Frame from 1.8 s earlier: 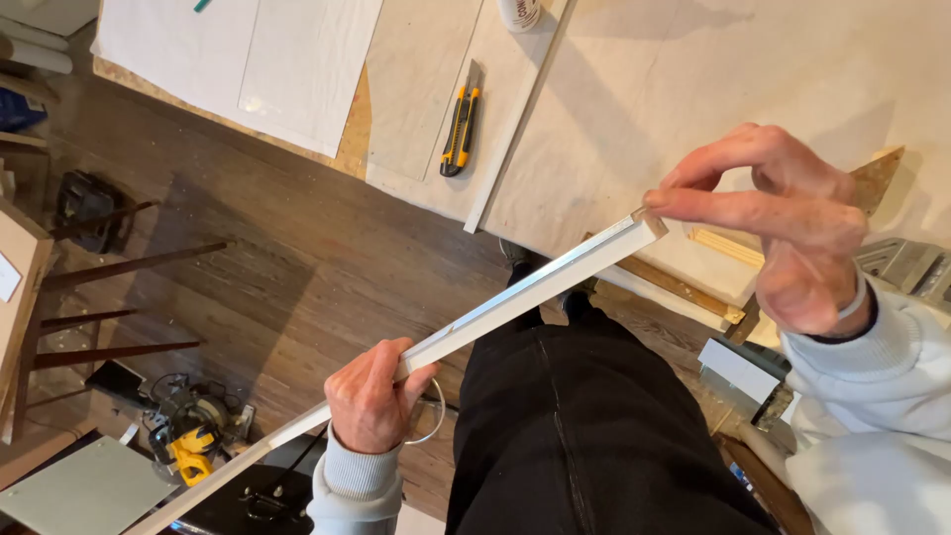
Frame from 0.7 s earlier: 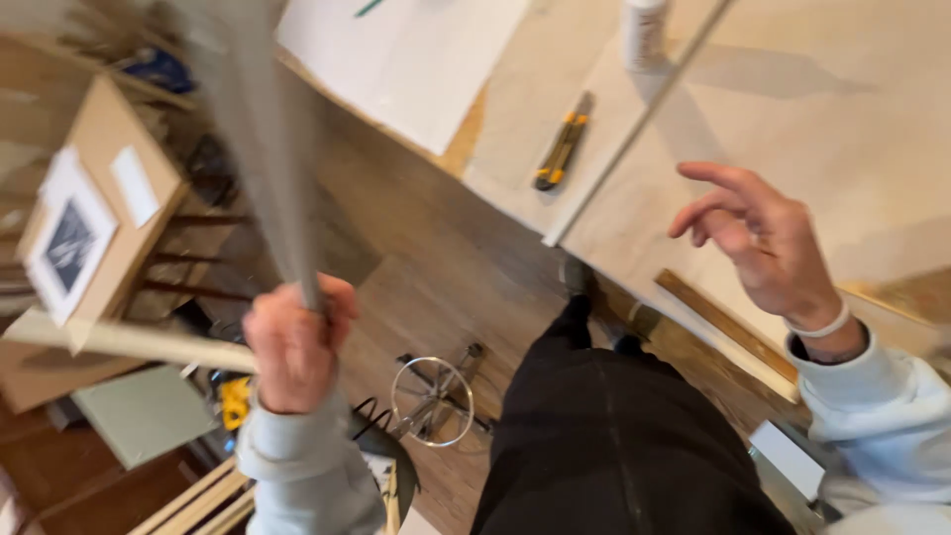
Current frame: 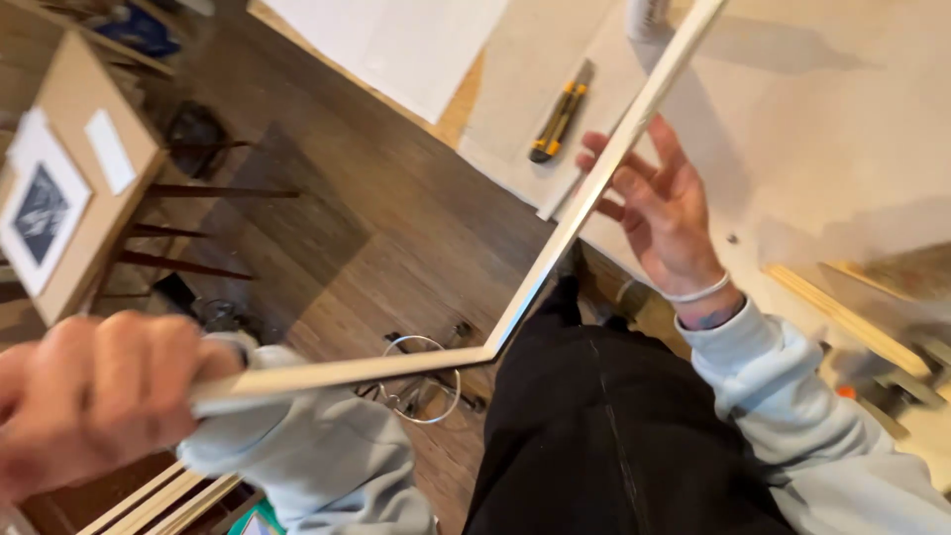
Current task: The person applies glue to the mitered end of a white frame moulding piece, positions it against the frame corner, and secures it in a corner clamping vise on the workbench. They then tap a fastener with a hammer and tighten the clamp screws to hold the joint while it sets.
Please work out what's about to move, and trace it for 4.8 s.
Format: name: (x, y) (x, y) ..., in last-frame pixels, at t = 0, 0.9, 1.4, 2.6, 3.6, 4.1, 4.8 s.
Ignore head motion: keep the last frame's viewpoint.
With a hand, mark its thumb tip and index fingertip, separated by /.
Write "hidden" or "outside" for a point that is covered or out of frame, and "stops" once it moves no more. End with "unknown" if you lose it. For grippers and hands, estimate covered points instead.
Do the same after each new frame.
white L-shaped frame moulding: (493, 351) (645, 201) (637, 213) (671, 227) stops
left hand: (31, 494)/(60, 487) (495, 274)/(504, 270) (658, 231)/(651, 197) (671, 235)/(668, 219) stops
right hand: (623, 176)/(637, 104) (696, 196)/(746, 112) (688, 218)/(739, 132) (923, 262)/(865, 217) (938, 258)/(860, 196) outside/(912, 242) (871, 329)/(801, 234)

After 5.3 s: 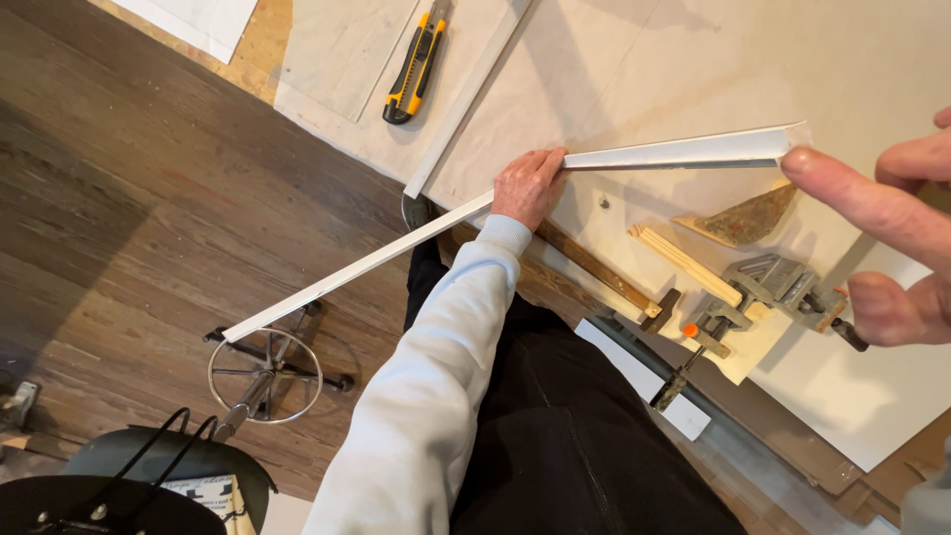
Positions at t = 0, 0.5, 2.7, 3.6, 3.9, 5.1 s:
white L-shaped frame moulding: (565, 162) (563, 158) (564, 159) (940, 62) outside outside
left hand: (565, 170)/(561, 152) (565, 170)/(561, 153) (561, 172)/(558, 152) (459, 232)/(459, 199) (776, 59)/(793, 47) (819, 20)/(837, 15)
right hand: (862, 268)/(812, 175) (836, 278)/(792, 175) unknown

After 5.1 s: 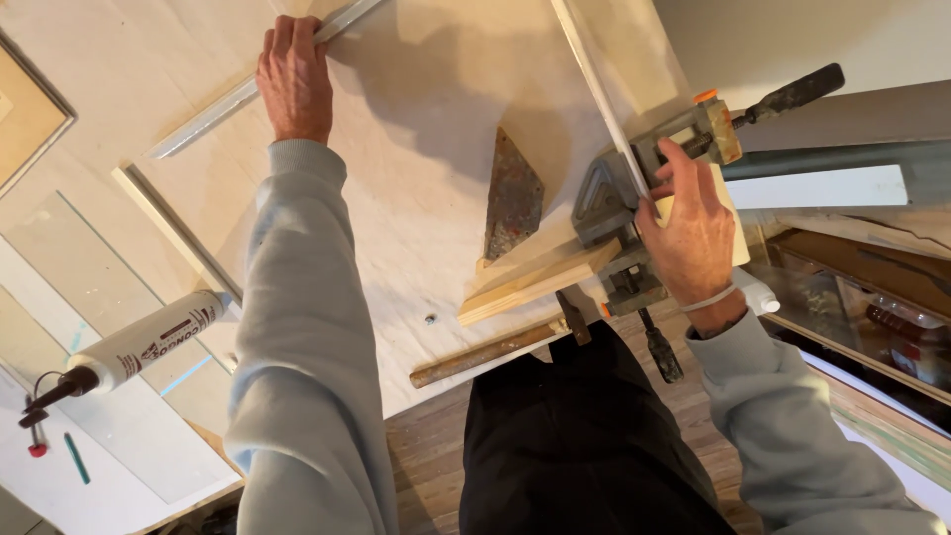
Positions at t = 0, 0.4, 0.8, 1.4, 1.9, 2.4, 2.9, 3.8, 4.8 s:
white L-shaped frame moulding: (572, 37) (570, 50) (174, 147) stops
white L-shaped frame moulding: (175, 230) (175, 230) (175, 230) (218, 227) (170, 238) (282, 350) outside outside outside
white glue bottle with brown nozzle: (141, 343) (141, 343) (141, 343) (141, 343) (145, 321) outside (174, 222) (135, 388) (116, 470)
left hand: (318, 42)/(313, 28) (314, 48)/(313, 33) (335, 110)/(301, 83) (281, 299)/(247, 299) (276, 324)/(261, 324) (292, 392)/(272, 377) (240, 497)/(240, 503) outside outside
right hand: (646, 202)/(664, 143) (669, 219)/(703, 161) (666, 247)/(700, 203) (164, 331)/(175, 378) (129, 307)/(134, 324) outside (90, 227)/(92, 170) (28, 449)/(17, 343) outside/(71, 450)

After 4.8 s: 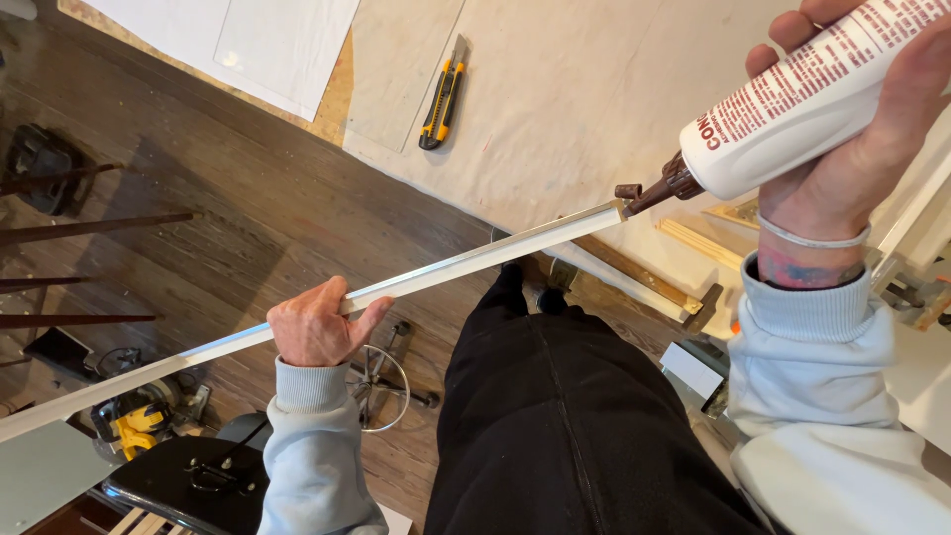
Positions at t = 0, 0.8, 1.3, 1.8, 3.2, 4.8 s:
white L-shaped frame moulding: (190, 357) (192, 352) (270, 340) (366, 264) (370, 262) (226, 404)
white glue bottle with brown nozzle: (802, 98) (796, 89) hidden hidden (59, 90) outside
left hand: (394, 297)/(333, 320) (395, 297)/(333, 319) (483, 230)/(446, 251) (555, 190)/(533, 202) (567, 208)/(541, 211) (383, 300)/(351, 329)
right hand: (924, 89)/(830, 49) (924, 62)/(856, 11) unknown

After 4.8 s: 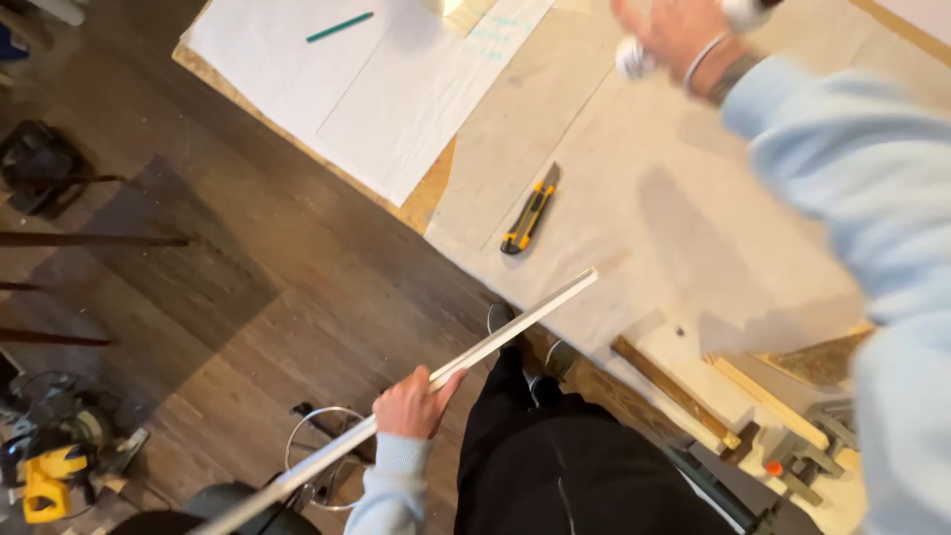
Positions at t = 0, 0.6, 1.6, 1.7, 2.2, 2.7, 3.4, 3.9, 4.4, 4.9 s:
white L-shaped frame moulding: (319, 461) (334, 402) (400, 430) (405, 435) (402, 447) stops
white glue bottle with brown nozzle: (698, 27) (736, 57) (891, 182) stops
left hand: (466, 374)/(426, 397) (454, 350)/(409, 371) (531, 409)/(468, 407) (535, 411)/(473, 409) (539, 420)/(474, 419) stops
right hand: (667, 47)/(617, 2) (675, 92)/(666, 76) (917, 427)/(887, 401) (943, 425)/(914, 410) (948, 426)/(902, 384) (938, 420)/(899, 387) outside/(924, 390) outside/(924, 414) outside/(907, 412) outside/(948, 415)

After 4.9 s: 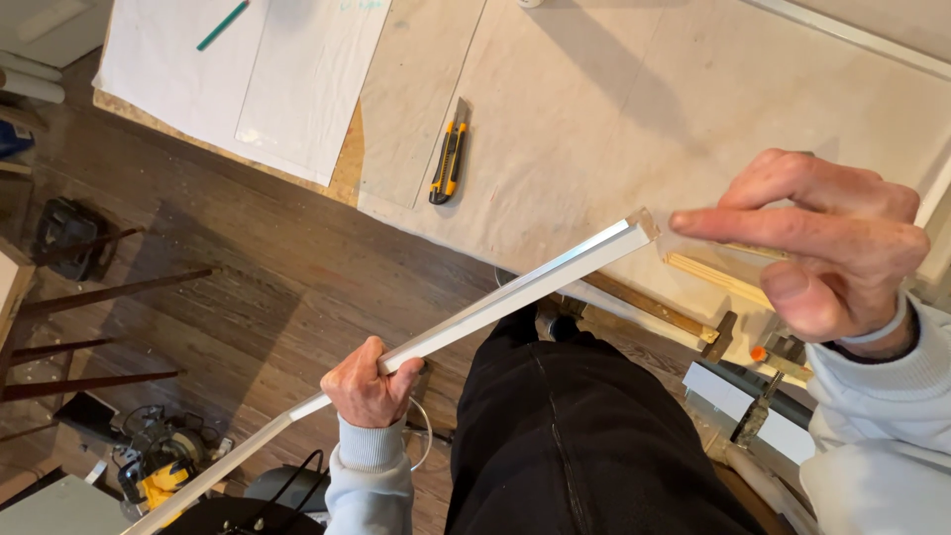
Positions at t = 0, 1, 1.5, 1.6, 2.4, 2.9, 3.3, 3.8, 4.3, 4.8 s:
white L-shaped frame moulding: (294, 413) (292, 413) (296, 410) (294, 413) (425, 378) (489, 344) (533, 222) (529, 195) (543, 195) (565, 205)
left hand: (422, 355)/(380, 371) (425, 353)/(378, 369) (424, 353)/(380, 367) (423, 354)/(379, 369) outside (93, 508)/(184, 451) (375, 285)/(388, 288) (460, 282)/(469, 289) (569, 203)/(561, 184) (572, 214)/(567, 197)
right hand: (774, 260)/(698, 217) (729, 256)/(659, 210) (772, 248)/(695, 205) (754, 255)/(687, 211) (527, 172)/(526, 113) (515, 153)/(515, 77) (548, 169)/(576, 70) (580, 181)/(612, 94) (567, 194)/(596, 104) (820, 211)/(793, 163)

